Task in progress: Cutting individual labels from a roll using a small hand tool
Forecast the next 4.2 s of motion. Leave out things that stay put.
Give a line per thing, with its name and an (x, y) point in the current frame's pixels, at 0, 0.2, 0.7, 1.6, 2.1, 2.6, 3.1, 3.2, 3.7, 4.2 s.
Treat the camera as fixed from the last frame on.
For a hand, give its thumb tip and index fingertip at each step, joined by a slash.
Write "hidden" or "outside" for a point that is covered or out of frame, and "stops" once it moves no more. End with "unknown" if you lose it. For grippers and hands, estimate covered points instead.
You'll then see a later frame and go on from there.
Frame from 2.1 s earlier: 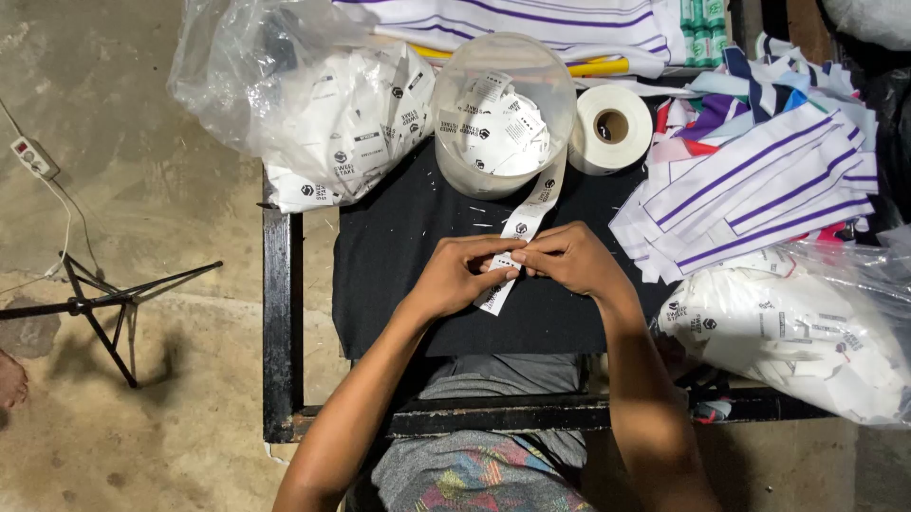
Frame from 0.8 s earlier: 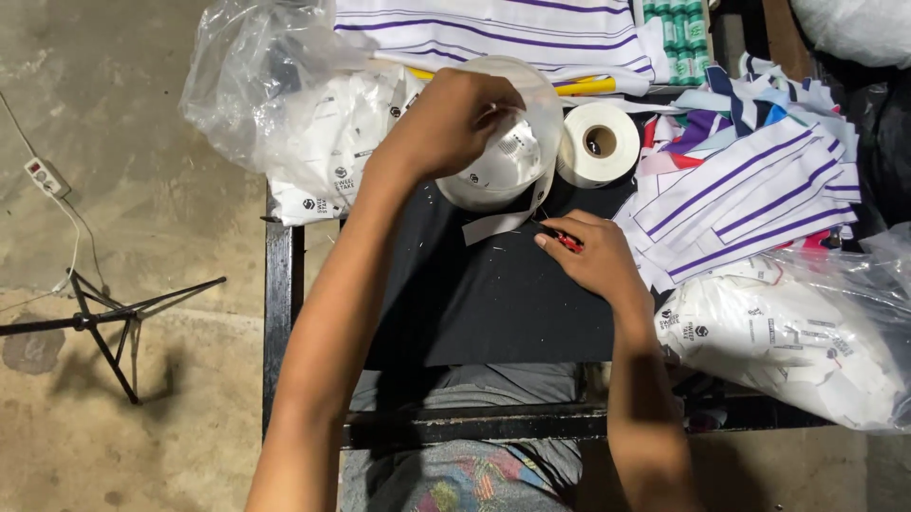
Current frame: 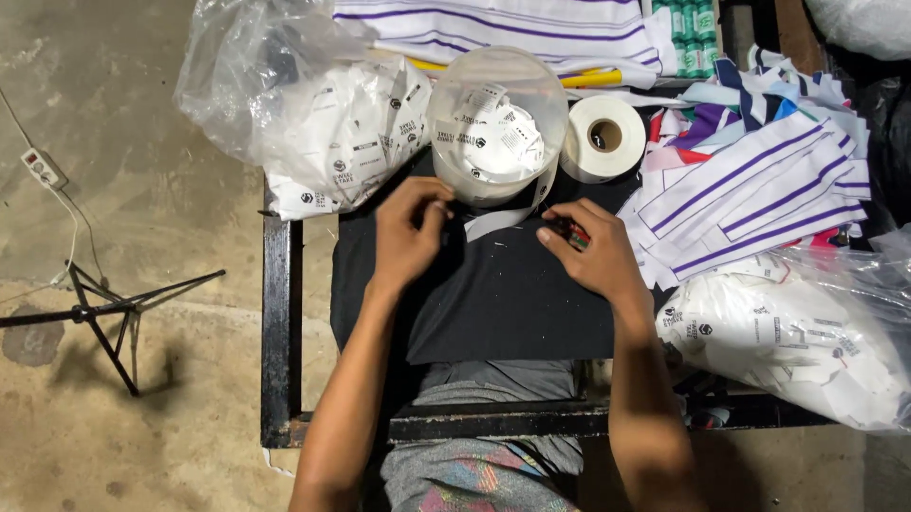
white printed label strip: (510, 216) (512, 217) (529, 220) (530, 231) (526, 233) (527, 229) (517, 224) stops
red and green thread snips: (574, 232) (579, 216) (627, 200) (569, 225) (569, 224) (554, 238) (533, 250) stops
left hand: (444, 196)/(452, 193) (485, 243)/(477, 216) (502, 282)/(491, 279) (511, 249)/(495, 251) (520, 271)/(525, 244) (516, 267)/(522, 240) (515, 254)/(522, 237) stops
right hand: (544, 230)/(547, 214) (558, 218)/(562, 207) (603, 196)/(609, 178) (535, 229)/(537, 232) (532, 228)/(534, 233) (561, 241)/(538, 238) (550, 259)/(528, 246) (549, 259)/(527, 246) (541, 252)/(523, 253) (539, 248)/(524, 252)

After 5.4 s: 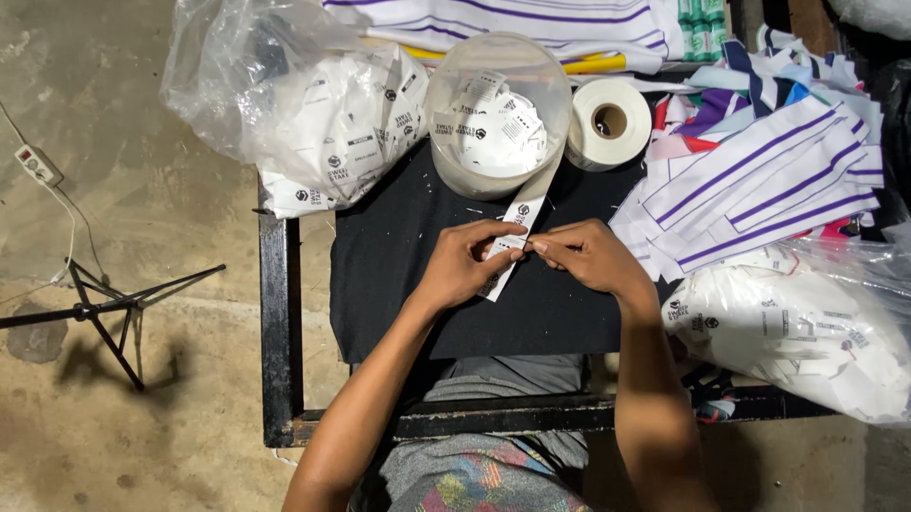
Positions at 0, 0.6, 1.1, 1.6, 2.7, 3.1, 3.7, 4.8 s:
right hand: (535, 241)/(540, 266) (532, 243)/(544, 271) (532, 242)/(530, 264) (533, 242)/(517, 251) (523, 241)/(535, 269) (522, 239)/(536, 268) (524, 242)/(539, 269) (525, 242)/(527, 268)

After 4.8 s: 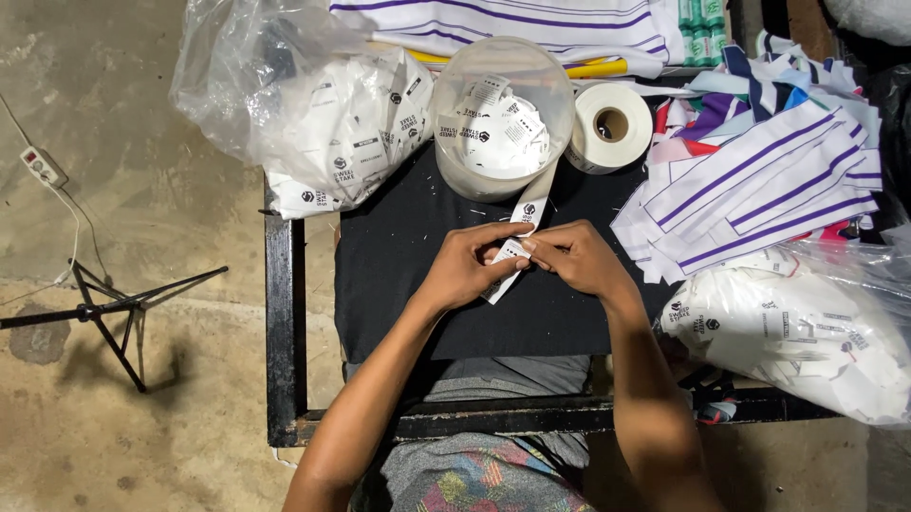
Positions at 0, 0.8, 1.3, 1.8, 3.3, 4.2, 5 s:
white printed label strip: (527, 216) (532, 217) (532, 218) (530, 220) (526, 231) (495, 243) (503, 245)
red and green thread snips: hidden (547, 239) (545, 237) (543, 236) (619, 195) (542, 253) (537, 250)
left hand: (524, 262)/(531, 225) (505, 257)/(506, 215) (513, 135)/(520, 124) (498, 104)/(535, 124) (516, 275)/(525, 251) (503, 268)/(509, 227) (510, 255)/(513, 229)
right hand: (528, 243)/(530, 268) (553, 238)/(535, 244) (549, 237)/(539, 251) (542, 235)/(558, 263) (595, 195)/(595, 186) (535, 260)/(520, 253) (536, 255)/(524, 257)

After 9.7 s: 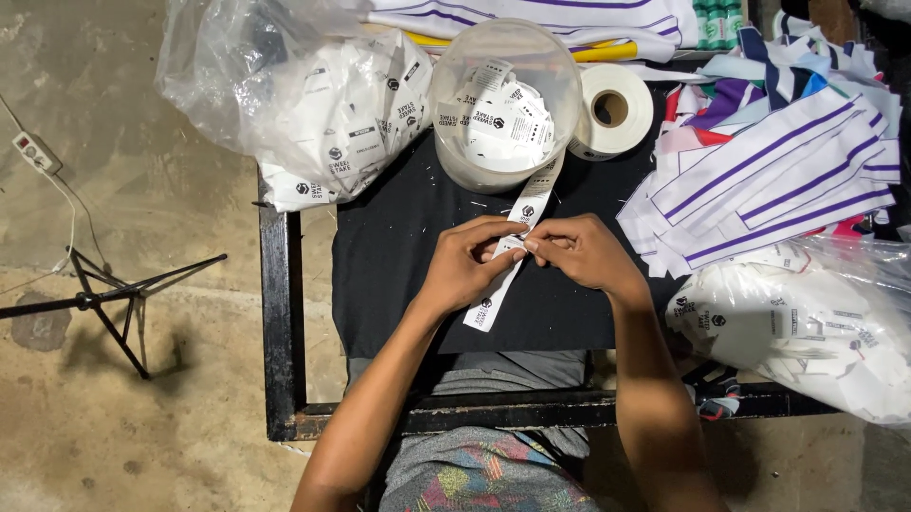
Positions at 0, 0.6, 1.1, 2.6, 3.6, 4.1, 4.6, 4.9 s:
white printed label strip: (512, 242) (512, 243) (512, 243) (526, 208) (528, 207) (537, 200) (538, 209) (535, 219)
red and green thread snips: (547, 240) hidden hidden (555, 281) (569, 259) (598, 251) (568, 315) (568, 315)
left hand: (522, 251)/(528, 227) (522, 252)/(526, 225) (524, 254)/(528, 227) (513, 73)/(543, 82) unknown
right hand: (531, 244)/(524, 256) (528, 242)/(521, 254) (527, 242)/(522, 255) (541, 247)/(536, 259) (554, 234)/(550, 233) (562, 222)/(574, 209) (553, 224)/(571, 210) (548, 245)/(563, 222)

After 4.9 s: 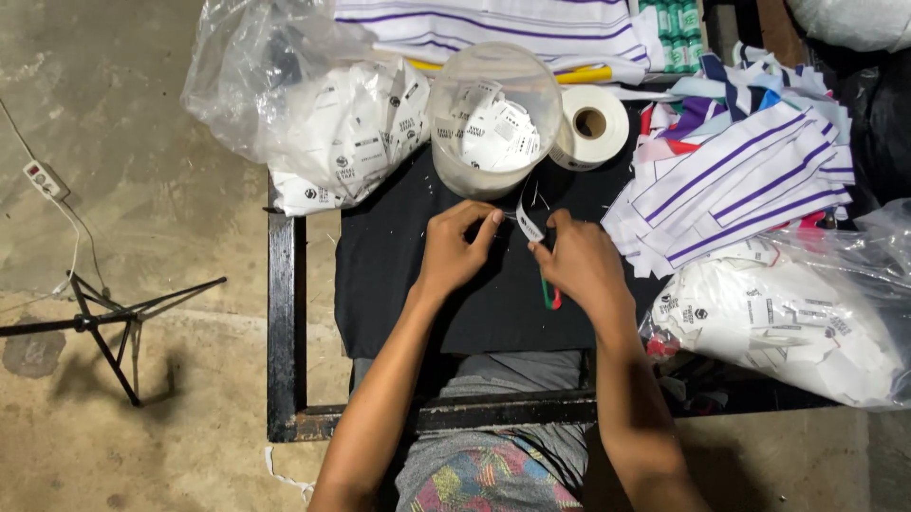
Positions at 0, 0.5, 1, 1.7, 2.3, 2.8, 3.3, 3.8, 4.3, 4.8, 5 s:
roll of white printed labels: (589, 127) (589, 127) (589, 127) (589, 127) (589, 127) (583, 146) (586, 145) stops
white printed label strip: (527, 222) (530, 217) (530, 217) (530, 217) (530, 214) (497, 237) (509, 227) (506, 221) (496, 222) stops
red and green thread snips: (551, 289) (551, 289) (551, 289) (551, 289) (551, 289) (551, 289) (551, 289) (551, 289) (551, 254) (520, 228) (510, 228)
left hand: (500, 211)/(503, 217) (487, 192)/(503, 200) (494, 210)/(499, 196) (474, 210)/(495, 235) (436, 195)/(506, 211) (506, 215)/(507, 205) (516, 237)/(512, 225) (506, 247)/(509, 220) (493, 247)/(502, 217) (500, 244)/(502, 224) (501, 243)/(504, 216)
right hand: (540, 247)/(553, 226) (481, 268)/(494, 255) (439, 284)/(462, 237) (453, 282)/(474, 271) (524, 222)/(528, 227) (480, 267)/(492, 273) (581, 186)/(575, 191) (532, 271)/(546, 261) (548, 245)/(542, 248) (534, 234)/(528, 255) (534, 238)/(520, 239)

